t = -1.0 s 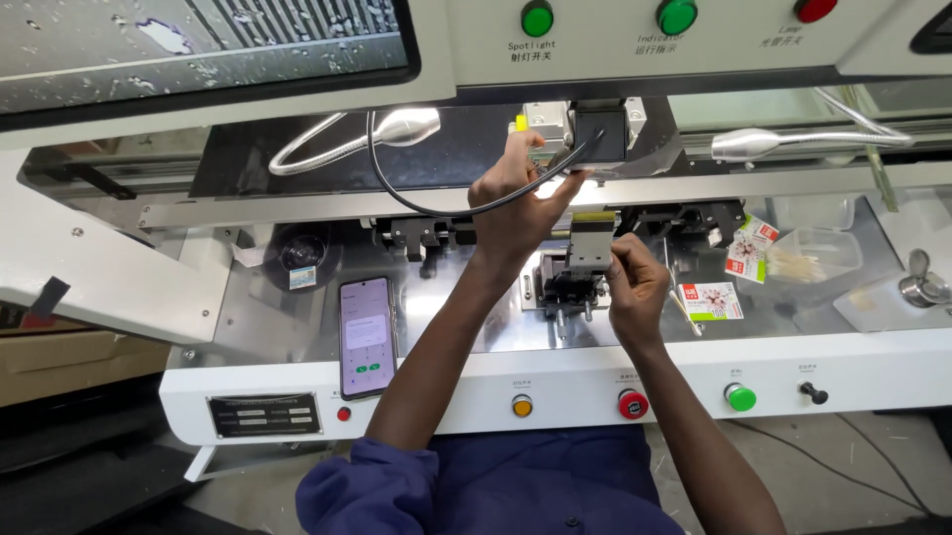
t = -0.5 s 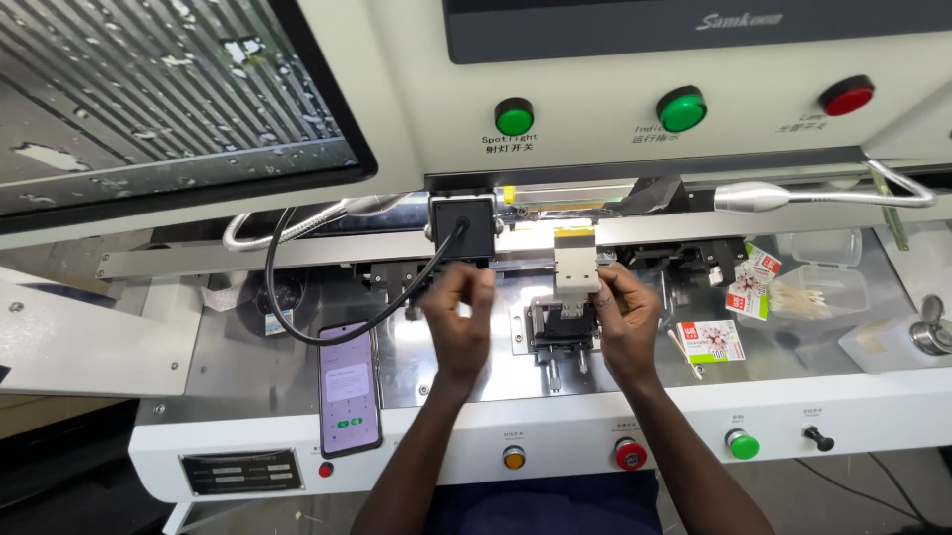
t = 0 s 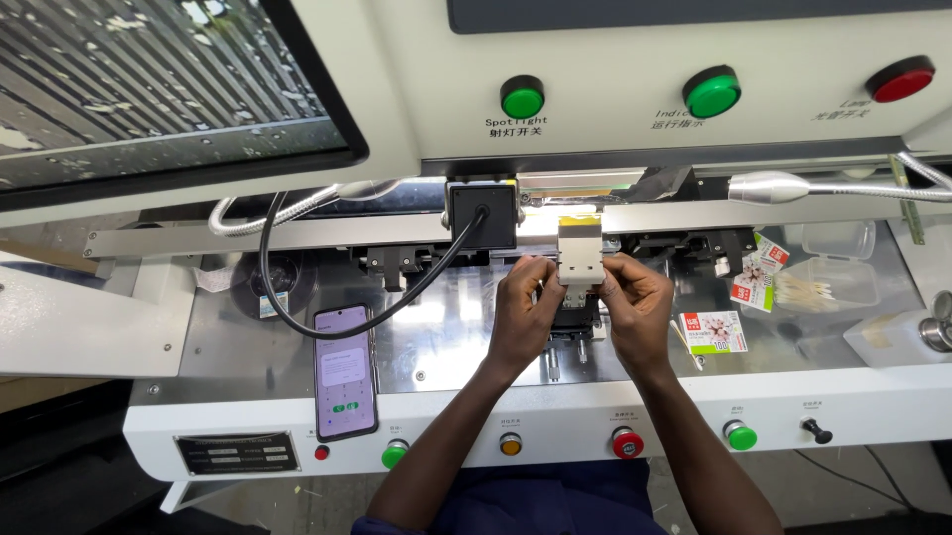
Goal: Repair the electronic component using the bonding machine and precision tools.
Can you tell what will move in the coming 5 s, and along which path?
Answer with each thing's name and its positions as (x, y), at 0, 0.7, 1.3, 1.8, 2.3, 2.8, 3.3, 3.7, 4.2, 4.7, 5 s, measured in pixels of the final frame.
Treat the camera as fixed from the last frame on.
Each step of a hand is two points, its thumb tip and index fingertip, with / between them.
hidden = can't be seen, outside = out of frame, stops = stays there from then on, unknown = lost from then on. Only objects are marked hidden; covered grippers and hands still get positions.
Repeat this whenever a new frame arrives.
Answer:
metal clamp plate with flex film: (580, 253) (565, 243) (561, 229) (565, 228) (572, 244) (580, 270) (582, 288) (583, 287) (562, 231) stops
left hand: (561, 269)/(563, 294) (555, 258)/(561, 288) (554, 242)/(557, 264) (562, 243)/(563, 264) (566, 265)/(561, 292) (568, 284)/(572, 307) (565, 298)/(562, 325) (566, 294)/(563, 323) (558, 251)/(566, 261) (554, 253)/(539, 243) (554, 250)/(541, 240)
right hand: (593, 265)/(578, 266) (576, 259)/(561, 257) (571, 249)/(563, 243) (576, 249)/(568, 245) (577, 265)/(574, 278) (582, 293)/(576, 306) (586, 305)/(579, 317) (586, 303)/(577, 315) (571, 252)/(567, 260) (573, 249)/(564, 249) (575, 251)/(565, 250)

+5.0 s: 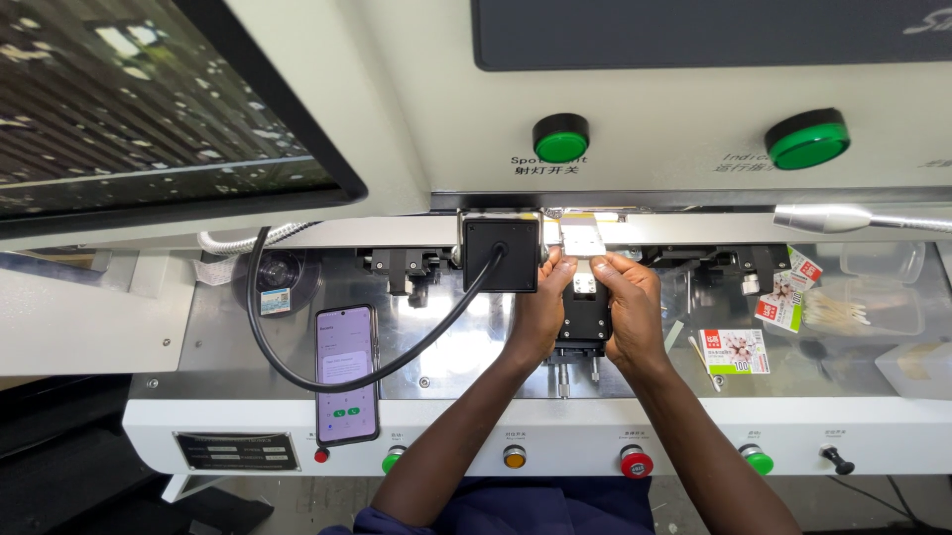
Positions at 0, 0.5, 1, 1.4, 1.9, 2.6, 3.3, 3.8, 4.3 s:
left hand: (572, 259)/(557, 245) (575, 255)/(559, 242) (568, 265)/(557, 249) (567, 263)/(553, 249) (561, 266)/(572, 269) (563, 265)/(572, 256) stops
right hand: (594, 261)/(584, 259) (594, 261)/(583, 258) (645, 339)/(640, 316) (643, 334)/(634, 315) (646, 324)/(627, 322) (633, 331)/(629, 320) (636, 328)/(629, 321) (631, 333)/(630, 326) (634, 327)/(627, 319)

